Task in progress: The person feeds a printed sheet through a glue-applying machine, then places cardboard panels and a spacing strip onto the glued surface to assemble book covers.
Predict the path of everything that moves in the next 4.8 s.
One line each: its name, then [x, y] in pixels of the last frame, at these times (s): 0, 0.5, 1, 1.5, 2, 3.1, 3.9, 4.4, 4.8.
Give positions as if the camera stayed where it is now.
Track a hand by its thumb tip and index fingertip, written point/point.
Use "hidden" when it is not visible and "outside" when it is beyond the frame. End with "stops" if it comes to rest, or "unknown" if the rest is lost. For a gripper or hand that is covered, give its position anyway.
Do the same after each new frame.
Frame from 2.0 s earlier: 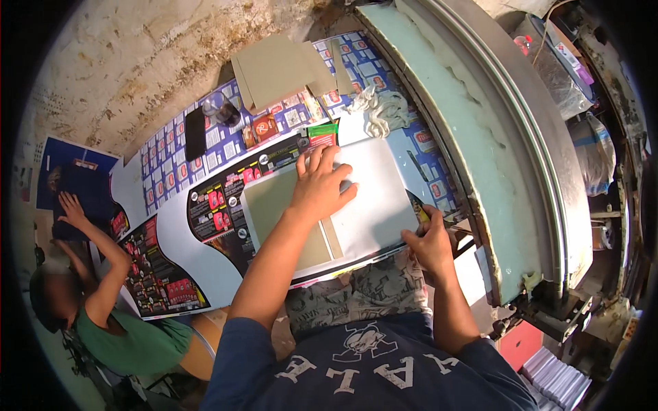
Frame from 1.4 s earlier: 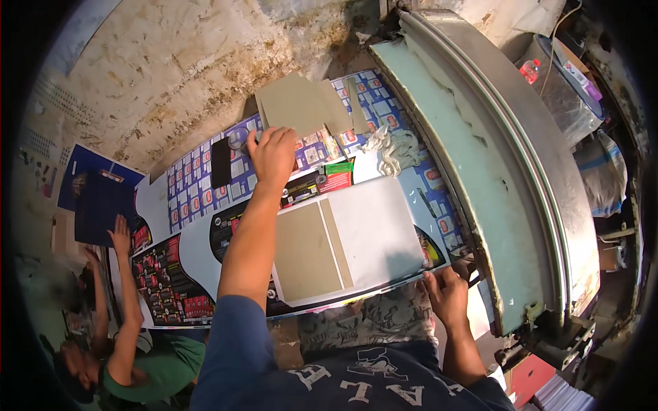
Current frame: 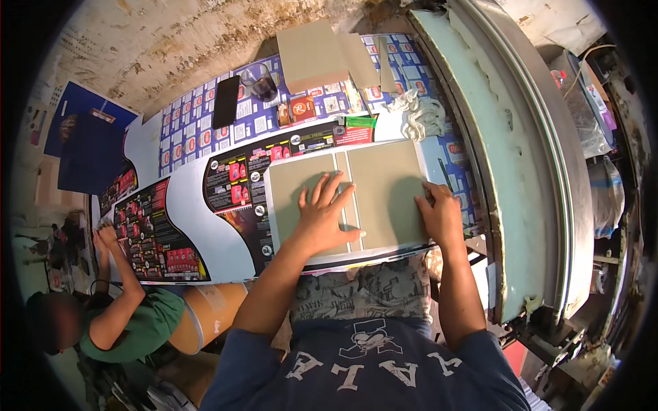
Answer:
blue and white cover sheet: [349, 200] [349, 201] [349, 200] [348, 199] [353, 202] [220, 205] [203, 206] [131, 254] [131, 254]
grey cardboard panel: [303, 206] [303, 207] [302, 206] [302, 205] [304, 206] [200, 215] [213, 224] hidden hidden
narrow cardboard spine strip: [347, 200] [348, 201] [347, 200] [345, 200] [350, 201] [222, 214] hidden hidden hidden
grey cardboard panel: [389, 195] [389, 194] [388, 195] [385, 196] [388, 197] [251, 207] [266, 215] hidden hidden
blue and white cover sheet: hidden hidden hidden hidden hidden [444, 293] [443, 291] [446, 292] [475, 267]
right hand: [420, 199]/[426, 184] [419, 199]/[425, 186] [419, 191]/[425, 185] [373, 176]/[377, 171] [368, 190]/[368, 164] [440, 302]/[452, 297] [429, 306]/[446, 298] [441, 304]/[449, 300] [539, 309]/[541, 312]

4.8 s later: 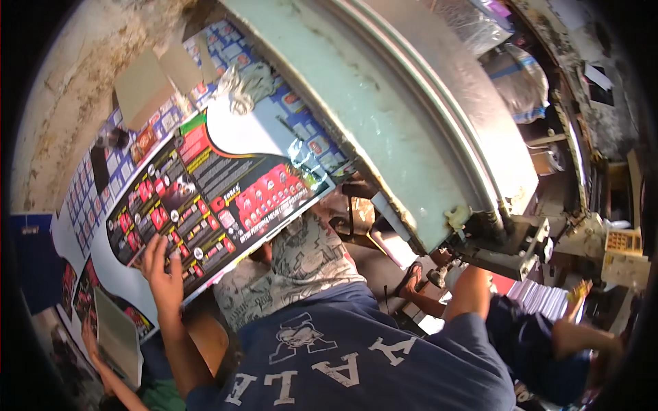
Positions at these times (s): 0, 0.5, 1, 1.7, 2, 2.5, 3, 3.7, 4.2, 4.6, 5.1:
blue and white cover sheet: [401, 203] [421, 135] [441, 43] [422, 44] [426, 44] [423, 45] [398, 43] [208, 221] [226, 198] [222, 197] [217, 201]
grey cardboard panel: [141, 87] [141, 87] [141, 87] [141, 87] [141, 87] [141, 87] [141, 87] [141, 87] [141, 87] [145, 81] [122, 89]
left hand: [174, 255]/[164, 237] [199, 252]/[186, 235] [191, 241]/[179, 226] [388, 82]/[388, 83] [392, 77]/[388, 84] [381, 82]/[372, 71] [357, 67]/[362, 59] [121, 269]/[119, 260] [162, 189]/[145, 178] [161, 111]/[159, 106] [133, 103]/[131, 96]
right hand: [493, 215]/[499, 216] [484, 45]/[488, 46] [429, 35]/[448, 23] unknown

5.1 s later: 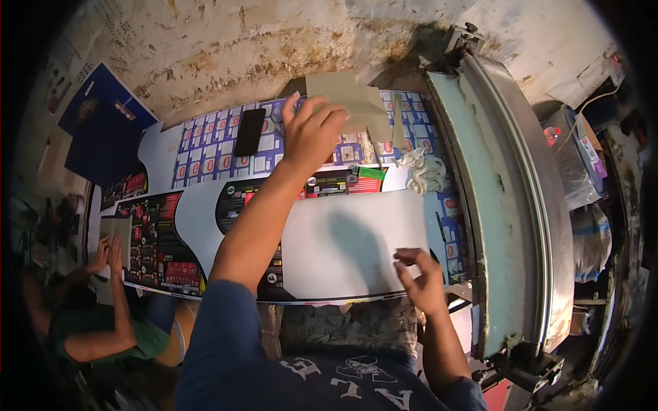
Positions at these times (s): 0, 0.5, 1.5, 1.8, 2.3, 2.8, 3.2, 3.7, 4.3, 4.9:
grey cardboard panel: [337, 101] [342, 244] [317, 247] stops
narrow cardboard spine strip: hidden hidden hidden hidden hidden [394, 124] [394, 124] [399, 119] [399, 122] [361, 228]
left hand: [340, 121]/[343, 114] [341, 307]/[341, 298] [293, 285]/[289, 244] [293, 285]/[289, 244] [292, 284]/[289, 244] [290, 283]/[288, 243] [288, 282]/[287, 242] [285, 284]/[280, 240] [304, 258]/[292, 229] [359, 261]/[359, 260]
right hand: [397, 264]/[399, 254] [382, 255]/[383, 242] [356, 256]/[361, 241] [357, 255]/[362, 240] [357, 256]/[361, 241] [354, 254]/[358, 241] [353, 252]/[356, 241] [388, 148]/[399, 148] [400, 149]/[407, 145] [368, 230]/[374, 203]

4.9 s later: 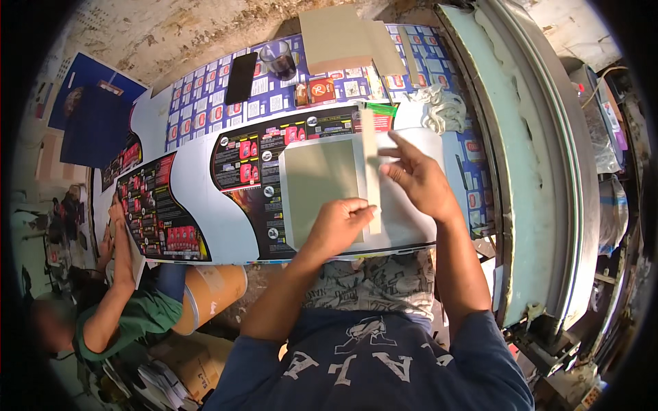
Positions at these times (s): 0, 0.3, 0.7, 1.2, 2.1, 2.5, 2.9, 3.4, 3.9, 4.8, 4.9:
narrow cardboard spine strip: [371, 172] [384, 189] [384, 190] [382, 191] [368, 190] stops
left hand: [371, 211]/[371, 209] [358, 196]/[344, 167] [358, 199]/[344, 169] [358, 199]/[344, 170] [370, 232]/[358, 179] [371, 233]/[360, 183] [370, 231]/[360, 183] [370, 230]/[359, 183] [363, 231]/[358, 184] [345, 73]/[338, 51] [342, 69]/[337, 54]
right hand: [380, 174]/[386, 143] [392, 172]/[392, 134] [391, 175]/[390, 138] [392, 174]/[390, 139] [373, 173]/[370, 135] [373, 172]/[369, 137] [369, 163]/[367, 141] [370, 161]/[366, 140] [379, 227]/[367, 182] [401, 225]/[406, 196] [420, 237]/[428, 211]

